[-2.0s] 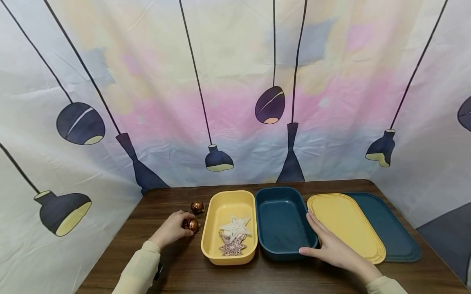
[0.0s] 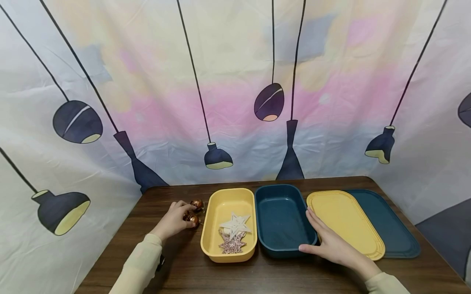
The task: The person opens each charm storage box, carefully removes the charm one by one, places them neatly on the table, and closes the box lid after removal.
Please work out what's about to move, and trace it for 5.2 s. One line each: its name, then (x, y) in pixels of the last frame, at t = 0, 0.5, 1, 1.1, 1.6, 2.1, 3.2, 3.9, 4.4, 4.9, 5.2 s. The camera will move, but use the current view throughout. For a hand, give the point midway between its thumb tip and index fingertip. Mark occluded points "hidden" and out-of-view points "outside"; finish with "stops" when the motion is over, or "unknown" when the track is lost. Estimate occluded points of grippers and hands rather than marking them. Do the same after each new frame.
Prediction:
left hand: (189, 217) (192, 206) (201, 195) (203, 193) (217, 188) (230, 192) (228, 213) (218, 225) (220, 228) (220, 227) (222, 224)

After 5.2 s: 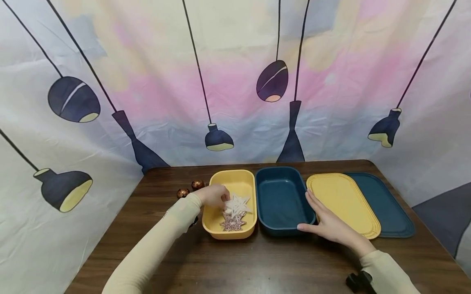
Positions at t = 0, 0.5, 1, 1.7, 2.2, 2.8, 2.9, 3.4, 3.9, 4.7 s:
white cut-out star charm: (237, 206) (238, 204) (238, 203) (222, 182) (196, 174) (189, 164) (187, 163) (188, 155) (195, 148) (213, 156)
wooden heart charm: hidden hidden hidden (236, 204) (229, 201) (222, 199) (222, 199) (219, 198) (221, 195) (225, 196)
left hand: (222, 206) (223, 202) (222, 200) (205, 183) (179, 178) (171, 170) (170, 168) (171, 162) (179, 156) (198, 162)

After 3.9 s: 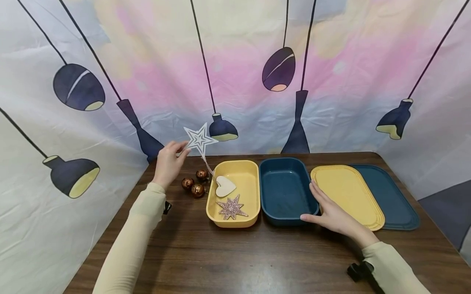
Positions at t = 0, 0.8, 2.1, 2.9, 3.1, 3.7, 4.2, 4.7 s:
white cut-out star charm: (199, 139) (217, 147) (247, 155) (238, 136) (231, 130) (217, 129) (206, 126) (191, 129)
wooden heart charm: (224, 186) (228, 187) (229, 188) (246, 184) (241, 186) (227, 182) (244, 195) (244, 195)
left hand: (183, 146) (202, 153) (232, 157) (222, 142) (214, 136) (198, 134) (190, 133) (175, 137)

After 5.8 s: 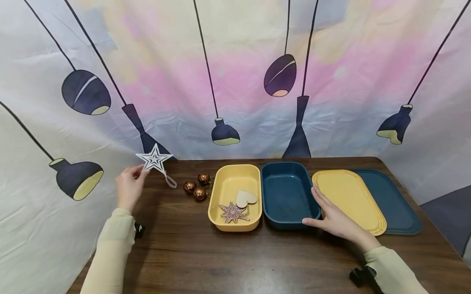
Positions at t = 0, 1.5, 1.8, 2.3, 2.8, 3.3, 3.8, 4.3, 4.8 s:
white cut-out star charm: (155, 159) (171, 188) stops
left hand: (139, 167) (154, 197) (155, 198) (156, 195) (170, 182) (192, 166) (217, 159) (235, 168) (239, 186)

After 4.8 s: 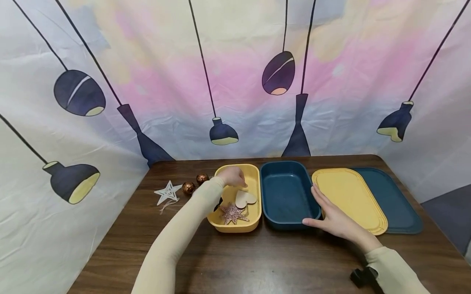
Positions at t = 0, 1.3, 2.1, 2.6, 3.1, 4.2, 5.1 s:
wooden heart charm: (245, 198) (245, 211) (243, 215) (243, 216) (243, 218) (240, 212) (197, 184)
left hand: (238, 187) (245, 203) (241, 208) (241, 209) (241, 212) (233, 203) (184, 179)

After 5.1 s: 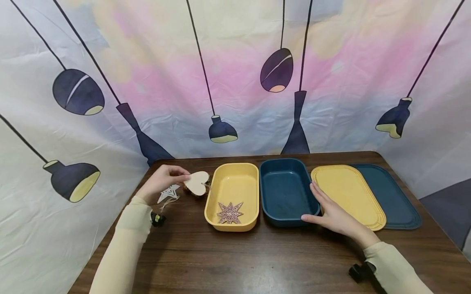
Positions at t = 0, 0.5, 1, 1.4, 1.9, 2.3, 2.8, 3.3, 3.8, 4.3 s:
wooden heart charm: (197, 182) (170, 185) (167, 195) (172, 200) (174, 202) stops
left hand: (184, 177) (155, 181) (153, 195) (158, 198) (160, 201) (160, 203) (162, 201) (171, 188) (188, 177) (202, 172)

